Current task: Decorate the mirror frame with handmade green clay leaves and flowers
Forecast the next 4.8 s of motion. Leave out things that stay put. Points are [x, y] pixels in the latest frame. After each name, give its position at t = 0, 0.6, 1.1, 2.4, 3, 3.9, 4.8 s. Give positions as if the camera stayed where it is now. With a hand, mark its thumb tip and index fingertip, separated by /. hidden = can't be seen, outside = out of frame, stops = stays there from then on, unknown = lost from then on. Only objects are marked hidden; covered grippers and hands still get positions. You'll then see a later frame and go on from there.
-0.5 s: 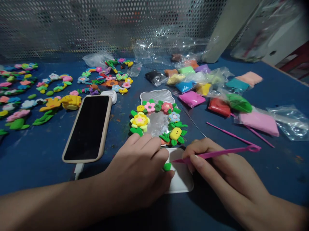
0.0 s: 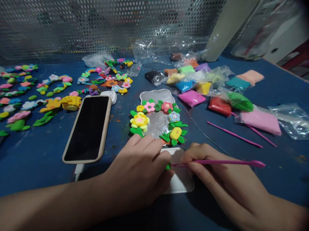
pink plastic sculpting knife: [218, 162] [217, 168] [214, 166] [214, 169] [220, 171] [231, 195] [215, 164]
small green clay leaf: [168, 167] [166, 166] [167, 166] [167, 166] [167, 167] [166, 168] [185, 131]
left hand: [169, 166]/[161, 171] [165, 167]/[165, 162] [163, 165]/[165, 162] [166, 166]/[165, 163] [165, 164]/[165, 162] [163, 168]/[164, 164] [148, 183]/[168, 181]
right hand: [193, 164]/[185, 175] [190, 163]/[183, 177] [188, 165]/[181, 175] [186, 165]/[176, 175] [188, 167]/[176, 176] [207, 188]/[186, 179] [179, 200]/[166, 186]

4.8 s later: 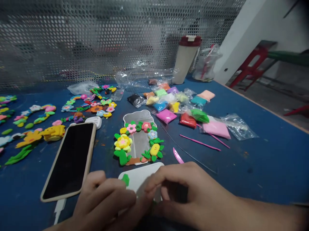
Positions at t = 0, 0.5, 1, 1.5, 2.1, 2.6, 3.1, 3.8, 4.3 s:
small green clay leaf: [160, 149] [166, 133] [161, 131] [160, 132] stops
left hand: [129, 202]/[147, 196] [138, 181]/[151, 176] unknown
right hand: [155, 211]/[144, 201] [166, 133]/[164, 136] [160, 130]/[160, 131] [160, 130]/[159, 131] [159, 131]/[160, 132] [159, 131]/[159, 132] [159, 129]/[160, 131] [161, 129]/[158, 131] [189, 107]/[185, 102]

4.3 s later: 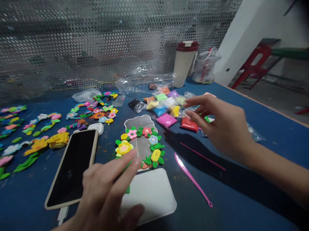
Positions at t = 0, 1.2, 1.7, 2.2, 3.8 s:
right hand: [186, 112]/[183, 107] [145, 227]/[160, 228] [150, 220]/[156, 230] [156, 211]/[153, 223] outside

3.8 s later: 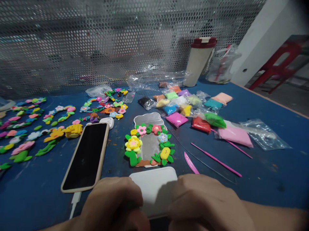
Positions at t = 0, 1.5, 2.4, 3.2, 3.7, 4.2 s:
right hand: [181, 229]/[170, 227] [166, 185]/[160, 188] [164, 186]/[160, 188] [164, 187]/[162, 191] [166, 186]/[164, 193] [159, 198]/[160, 202]

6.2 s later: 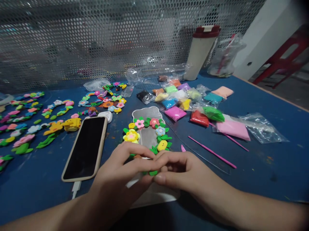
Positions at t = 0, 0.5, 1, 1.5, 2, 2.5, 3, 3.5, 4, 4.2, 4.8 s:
pink plastic sculpting knife: [183, 149] [183, 149] [183, 149] [183, 149] [183, 149] [183, 149] [183, 149] [183, 149] [183, 149] [187, 155] [197, 173]
small green clay leaf: [154, 173] [156, 172] [155, 169] hidden hidden hidden hidden [159, 170] [158, 180] stops
lump of green clay: [146, 173] [147, 173] [147, 174] [148, 175] [145, 180] [143, 170] [145, 171] [147, 173] [146, 174] [146, 174] [145, 171]
left hand: [148, 170]/[160, 167] [152, 168]/[161, 165] [148, 166]/[158, 164] [146, 171]/[158, 168] [142, 178]/[158, 176] [152, 172]/[161, 176] [154, 173]/[159, 169] [158, 174]/[159, 164] [151, 175]/[152, 168] [144, 173]/[151, 169] [162, 180]/[157, 178]
right hand: [153, 177]/[151, 176] [154, 174]/[155, 179] [155, 169]/[155, 178] [162, 150]/[168, 186] [160, 152]/[169, 186] [153, 189]/[154, 185] [155, 179]/[157, 180] [154, 172]/[158, 175] [162, 179]/[153, 182] [166, 172]/[159, 175] [191, 158]/[191, 161]

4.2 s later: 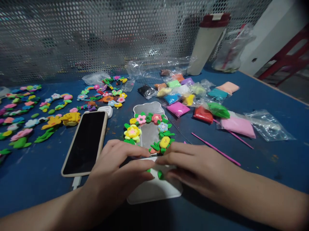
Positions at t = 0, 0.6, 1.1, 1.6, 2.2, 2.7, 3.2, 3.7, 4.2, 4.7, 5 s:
pink plastic sculpting knife: [193, 153] [201, 170] [198, 161] [181, 172] [179, 175] [180, 175] [178, 175] [169, 177] [187, 166] [189, 169] [186, 157]
lump of green clay: [149, 171] [147, 167] hidden hidden hidden hidden hidden hidden hidden [138, 179] hidden
left hand: [146, 170]/[154, 166] [164, 177]/[159, 175] [157, 177]/[155, 170] [142, 180]/[144, 190] [149, 176]/[144, 179] [148, 172]/[155, 170] [152, 177]/[162, 174] [156, 177]/[158, 179] [158, 182]/[161, 173] [149, 162]/[153, 177] [156, 174]/[158, 183]
right hand: [169, 169]/[162, 172] [194, 155]/[194, 158] [193, 153]/[195, 158] [174, 174]/[168, 180] [176, 177]/[171, 183] [177, 177]/[172, 183] [180, 178]/[173, 184] [176, 184]/[173, 196] [199, 173]/[192, 179] [185, 201]/[167, 169] [171, 165]/[164, 176]

